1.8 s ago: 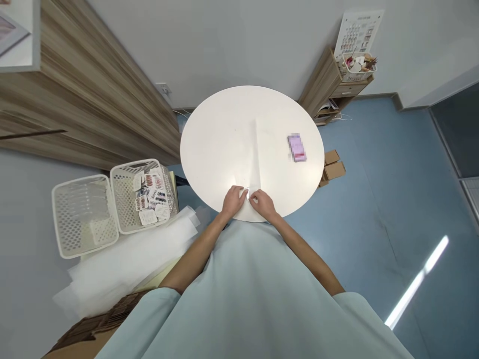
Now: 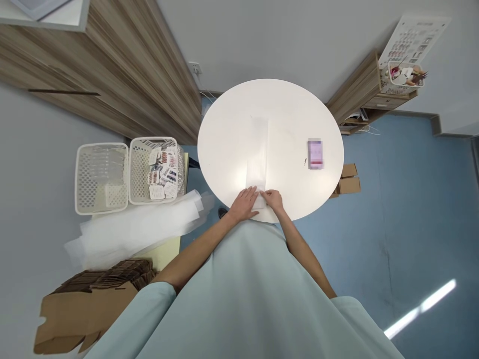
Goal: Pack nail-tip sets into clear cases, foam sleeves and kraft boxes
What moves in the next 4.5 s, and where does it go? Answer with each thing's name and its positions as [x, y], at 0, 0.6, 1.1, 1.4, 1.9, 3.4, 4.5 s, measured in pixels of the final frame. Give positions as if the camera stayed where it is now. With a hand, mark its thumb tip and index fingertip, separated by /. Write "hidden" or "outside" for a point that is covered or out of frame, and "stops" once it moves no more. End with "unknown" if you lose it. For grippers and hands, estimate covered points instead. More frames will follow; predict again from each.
white foam sleeve: [257, 165] [256, 167] [255, 164] [255, 166] [254, 163] [253, 170] [254, 175]
left hand: [257, 210]/[260, 192] [253, 207]/[260, 196] [255, 193]/[253, 188] [251, 187]/[247, 181] [251, 183]/[256, 174] [249, 183]/[245, 176] [250, 191]/[249, 190]
right hand: [260, 191]/[262, 198] [270, 202]/[261, 192] [263, 190]/[261, 188] [262, 185]/[262, 184] [259, 186]/[256, 176] [261, 181]/[263, 173] [260, 191]/[259, 188]

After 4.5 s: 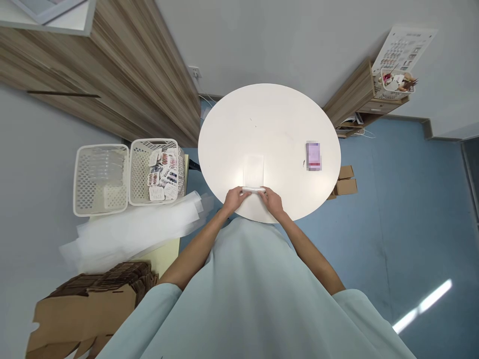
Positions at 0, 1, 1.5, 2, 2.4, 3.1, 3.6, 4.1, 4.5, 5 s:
white foam sleeve: [254, 177] [254, 184] [253, 187] [253, 184] [249, 184] [229, 190] stops
brown kraft box: [82, 320] [82, 320] [82, 320] [82, 320] [82, 320] [82, 320] [82, 320] [82, 320] [78, 332] [71, 340]
left hand: [250, 192]/[249, 191] [252, 196]/[256, 184] [254, 200]/[251, 192] [248, 186]/[245, 191] [244, 186]/[239, 183] [223, 200]/[220, 193] [214, 228]/[210, 223] [155, 283]/[151, 278] [130, 315]/[130, 309] [122, 319]/[131, 308]
right hand: [260, 192]/[259, 189] [257, 198]/[256, 185] [258, 200]/[258, 192] [260, 186]/[263, 178] [257, 189]/[254, 182] [236, 203]/[234, 193] [247, 209]/[242, 200] [218, 238]/[213, 229] [181, 280]/[178, 272] [139, 321]/[131, 317]

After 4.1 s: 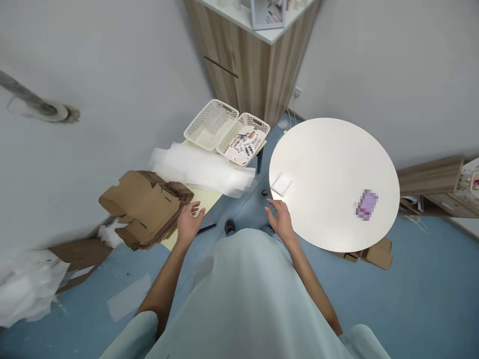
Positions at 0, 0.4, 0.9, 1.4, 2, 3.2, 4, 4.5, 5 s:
brown kraft box: [140, 205] [136, 205] [131, 205] [133, 207] [133, 159] [322, 195] stops
left hand: [204, 207]/[201, 203] [167, 219]/[167, 215] [161, 218]/[167, 215] [151, 219]/[160, 213] [130, 196]/[142, 178] [303, 212]/[313, 208] [299, 209]/[305, 209] [299, 206]/[306, 195] [296, 194]/[295, 189]
right hand: [268, 207]/[265, 199] [224, 218]/[223, 211] [173, 226]/[169, 220] [183, 228]/[180, 223] [198, 188]/[202, 180] [343, 215]/[343, 211] [314, 216]/[328, 197] stops

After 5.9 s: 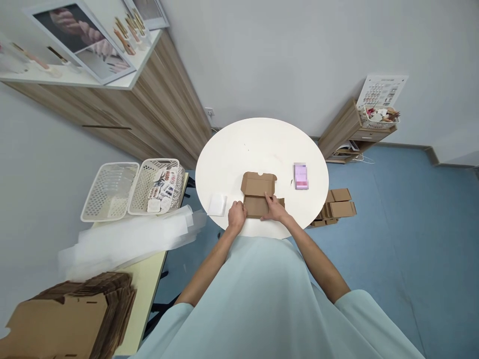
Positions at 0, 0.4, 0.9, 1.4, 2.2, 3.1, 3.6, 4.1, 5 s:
white foam sleeve: [217, 204] [217, 204] [217, 204] [217, 204] [217, 204] [221, 205] [253, 202] [261, 206] [262, 201]
left hand: [242, 208]/[244, 205] [252, 217]/[249, 194] [250, 216]/[249, 194] [252, 216]/[250, 194] [254, 218]/[251, 197] [221, 206]/[216, 204] [249, 203]/[240, 205] [256, 210]/[255, 207] [248, 196]/[244, 187]
right hand: [260, 222]/[264, 193] [260, 220]/[264, 192] [284, 205]/[286, 202] [271, 206]/[273, 208] [276, 207]/[275, 208] [279, 213]/[282, 221] [261, 206]/[264, 206] [267, 208]/[266, 207] [276, 192]/[277, 187]

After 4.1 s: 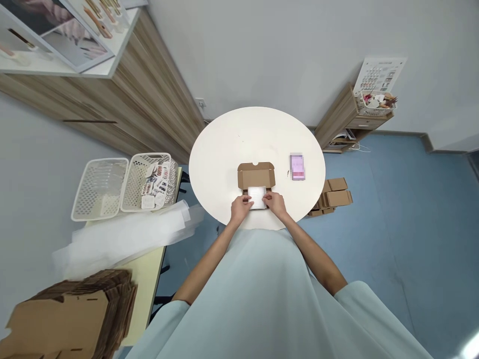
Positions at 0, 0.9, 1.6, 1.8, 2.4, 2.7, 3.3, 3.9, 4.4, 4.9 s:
brown kraft box: [257, 184] [256, 184] [257, 181] [257, 186] [258, 193] [259, 196] [258, 198] [259, 194] [261, 201] [261, 199]
left hand: [252, 202]/[251, 199] [244, 189]/[240, 180] [246, 178]/[235, 164] [246, 187]/[237, 171] [245, 206]/[244, 193] [246, 211]/[250, 203] [245, 211]/[248, 203] [246, 203]/[244, 196] stops
right hand: [264, 199]/[263, 199] [272, 183]/[273, 178] [270, 173]/[276, 164] [272, 184]/[275, 171] [274, 206]/[275, 192] [276, 209]/[271, 202] [274, 210]/[271, 208] [273, 203]/[270, 200] [277, 198]/[275, 198] [276, 198]/[274, 194]

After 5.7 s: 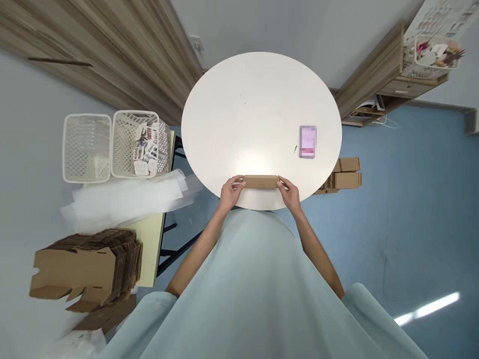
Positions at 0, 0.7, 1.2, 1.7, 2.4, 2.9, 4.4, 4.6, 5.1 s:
brown kraft box: [260, 182] [262, 188] [281, 201] [309, 200] [347, 180] [342, 180] [342, 180] [342, 180] hidden
left hand: [245, 182]/[244, 177] [248, 197]/[248, 191] [264, 213]/[263, 203] [301, 209]/[298, 201] [351, 186]/[345, 182] [344, 187]/[338, 183] [232, 231]/[236, 224] [212, 228]/[217, 221] [156, 212]/[166, 210]
right hand: [278, 182]/[277, 176] [279, 198]/[277, 193] [292, 224]/[294, 216] [328, 219]/[326, 213] [378, 185]/[372, 184] [374, 185]/[368, 183] [257, 223]/[262, 218] [233, 218]/[240, 213] [181, 191]/[191, 190]

